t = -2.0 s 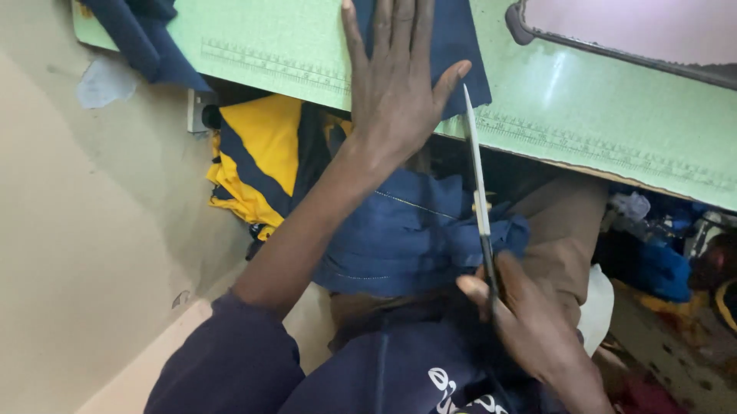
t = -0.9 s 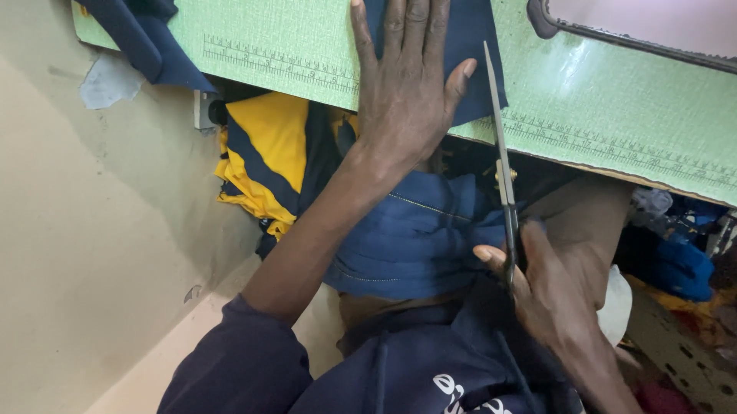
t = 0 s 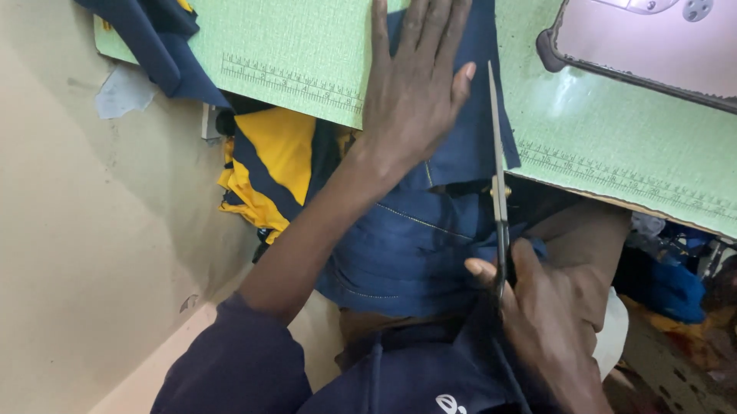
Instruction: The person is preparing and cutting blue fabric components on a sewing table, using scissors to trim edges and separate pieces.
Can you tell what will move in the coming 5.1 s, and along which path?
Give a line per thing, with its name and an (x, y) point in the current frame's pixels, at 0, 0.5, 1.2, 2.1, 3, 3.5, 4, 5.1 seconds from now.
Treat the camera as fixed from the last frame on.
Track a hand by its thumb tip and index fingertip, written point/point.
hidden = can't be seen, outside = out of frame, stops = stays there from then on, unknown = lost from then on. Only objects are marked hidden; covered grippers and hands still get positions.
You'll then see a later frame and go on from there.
black-handled tailor's scissors: (500, 201) (497, 179) (502, 158) (572, 160) outside outside stops
navy stitched fabric piece: (461, 115) (465, 119) (468, 124) (471, 122) (479, 40) (475, 11) (475, 23) outside
left hand: (476, 59)/outside (473, 69)/(470, 0) (474, 87)/(475, 12) (504, 57)/outside (508, 12)/outside (448, 86)/(451, 72) (441, 37)/outside outside
right hand: (474, 261)/(517, 281) (466, 235)/(511, 251) (464, 211)/(496, 242) (543, 242)/(603, 228) (700, 194)/(696, 212) (524, 143)/(553, 119) outside outside

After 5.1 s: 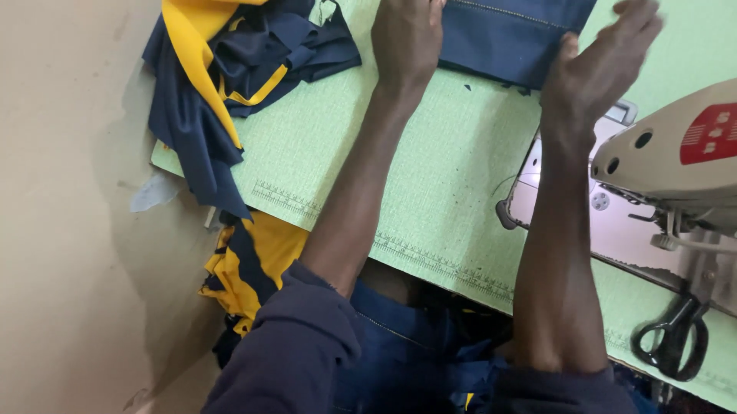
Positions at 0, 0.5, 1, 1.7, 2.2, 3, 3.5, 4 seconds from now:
navy stitched fabric piece: (397, 362) (397, 362) (397, 362) (417, 390) outside (463, 321) (445, 276) (449, 312)
left hand: outside (468, 14)/outside (392, 216)/(395, 188) (388, 391)/(386, 379) outside (378, 289)/(367, 258) unknown
right hand: (574, 34)/(619, 10) (502, 115)/(562, 78) (498, 366)/(484, 360) (451, 405)/(460, 390) outside/(555, 397) outside/(529, 409) (471, 411)/outside outside/(482, 371)

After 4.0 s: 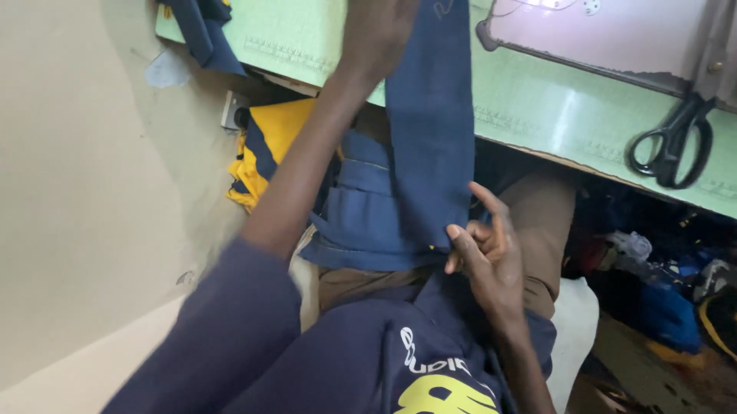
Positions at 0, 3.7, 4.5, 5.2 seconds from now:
navy stitched fabric piece: (432, 115) (444, 63) (451, 76) (455, 72)
left hand: (418, 20)/outside (378, 44)/(369, 31) (379, 61)/(385, 55) (380, 74)/(379, 61)
right hand: (451, 227)/(471, 183) (536, 104)/(510, 93) (540, 112)/(516, 106) (530, 110)/(516, 107)

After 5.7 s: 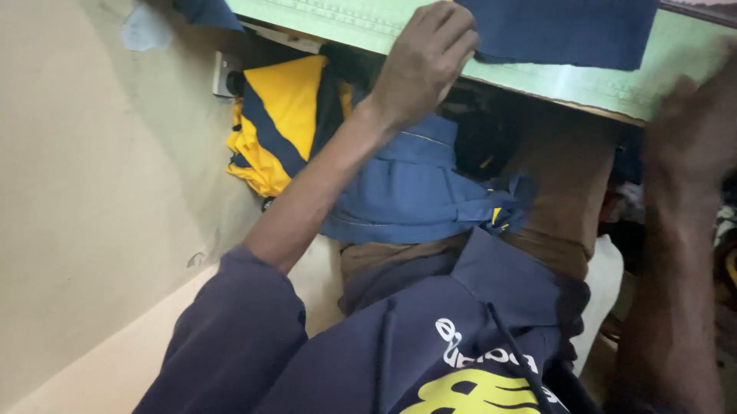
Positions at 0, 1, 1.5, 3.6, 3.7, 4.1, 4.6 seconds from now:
black-handled tailor's scissors: (660, 89) (478, 150) (471, 132) (508, 145) (501, 165) (484, 143) (490, 112)
navy stitched fabric piece: (558, 29) (555, 21) (543, 14) hidden outside stops
right hand: (687, 76)/(712, 59) (478, 206)/(466, 224) (462, 186)/(460, 204) (506, 194)/(495, 240) (508, 224)/(493, 254) (458, 214)/(497, 219) (467, 188)/(515, 189)

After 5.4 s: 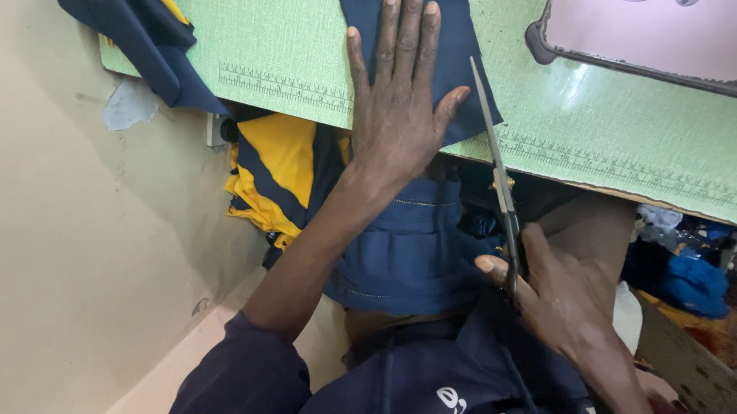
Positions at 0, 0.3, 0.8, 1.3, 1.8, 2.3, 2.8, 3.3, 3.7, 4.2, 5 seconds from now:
black-handled tailor's scissors: (503, 193) (504, 203) (498, 170) (488, 188) (486, 179) (492, 153) (536, 203) (553, 139) (562, 144) outside outside
navy stitched fabric piece: (447, 63) (447, 68) (449, 77) (453, 109) (450, 121) (449, 119) (445, 110) (457, 119) (456, 119) (458, 71) outside
left hand: (473, 81)/(434, 8) (473, 88)/(437, 16) (454, 19)/outside (455, 63)/outside (455, 81)/(445, 7) (454, 80)/(446, 5) (455, 16)/(458, 11) (474, 42)/outside (476, 44)/outside unknown
right hand: (482, 259)/(525, 264) (487, 270)/(526, 287) (469, 229)/(519, 248) (461, 253)/(502, 264) (458, 244)/(500, 262) (462, 209)/(485, 240) (506, 270)/(518, 273) (536, 227)/(587, 199) (543, 224)/(592, 218) outside outside

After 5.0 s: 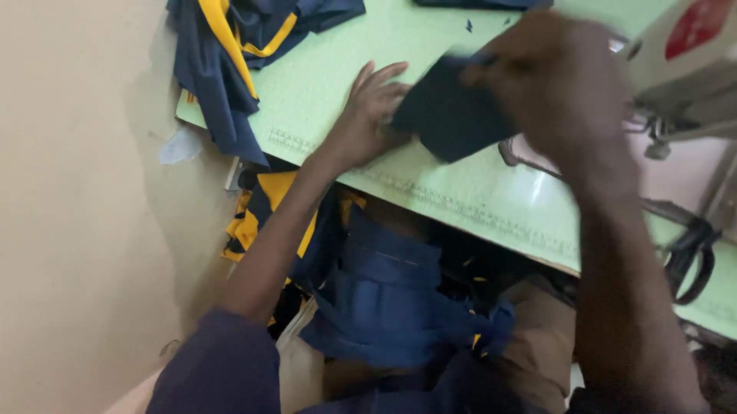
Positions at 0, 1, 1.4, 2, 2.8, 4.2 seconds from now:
navy stitched fabric piece: (380, 313) (380, 313) (380, 313) (443, 305) (425, 268) (453, 224)
right hand: (478, 67)/(484, 66) (574, 48)/(593, 26) (462, 296)/(463, 293) (517, 320)/(524, 309) (508, 359)/(495, 343) (474, 332)/(487, 292)

